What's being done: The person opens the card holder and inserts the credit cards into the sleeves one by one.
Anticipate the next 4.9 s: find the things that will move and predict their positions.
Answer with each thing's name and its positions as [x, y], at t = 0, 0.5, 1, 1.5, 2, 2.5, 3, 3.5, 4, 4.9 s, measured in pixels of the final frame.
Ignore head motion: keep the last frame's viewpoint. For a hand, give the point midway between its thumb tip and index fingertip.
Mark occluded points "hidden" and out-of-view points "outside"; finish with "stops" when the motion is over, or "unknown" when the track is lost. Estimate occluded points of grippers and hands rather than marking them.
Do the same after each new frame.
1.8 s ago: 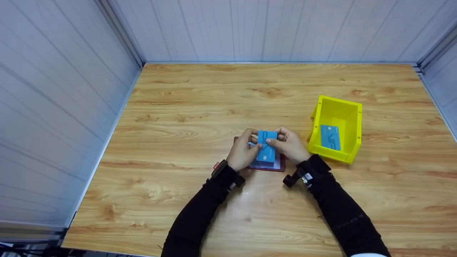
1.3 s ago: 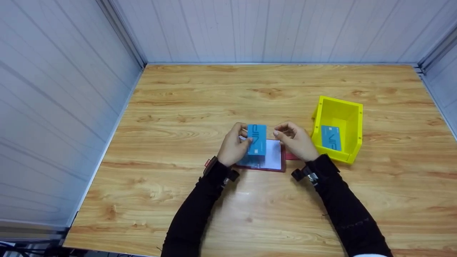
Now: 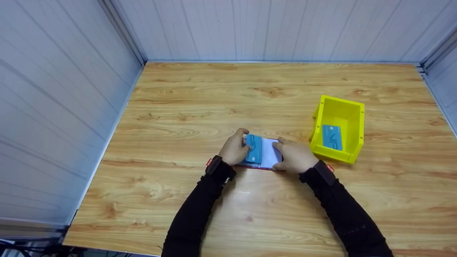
blue VIP credit card: [253, 149] [256, 151] [259, 152] [263, 153] [267, 153] stops
left hand: [247, 138] [251, 141] [253, 141] [257, 142] [260, 146] [264, 143] [262, 148] [257, 152] stops

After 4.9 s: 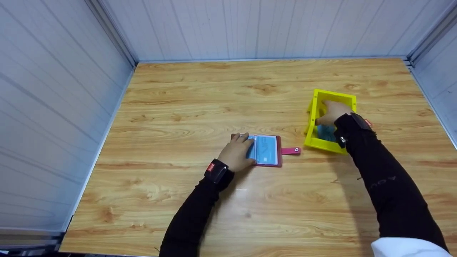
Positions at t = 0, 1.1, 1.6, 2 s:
blue VIP credit card: [326, 133] [323, 128] [325, 123] hidden
right hand: [316, 112] [318, 128] [325, 117] unknown

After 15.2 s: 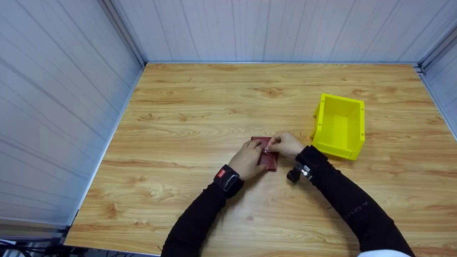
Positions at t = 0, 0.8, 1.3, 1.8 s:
left hand: [263, 155] [263, 138] [252, 116] unknown
right hand: [266, 148] [277, 127] [286, 107] unknown

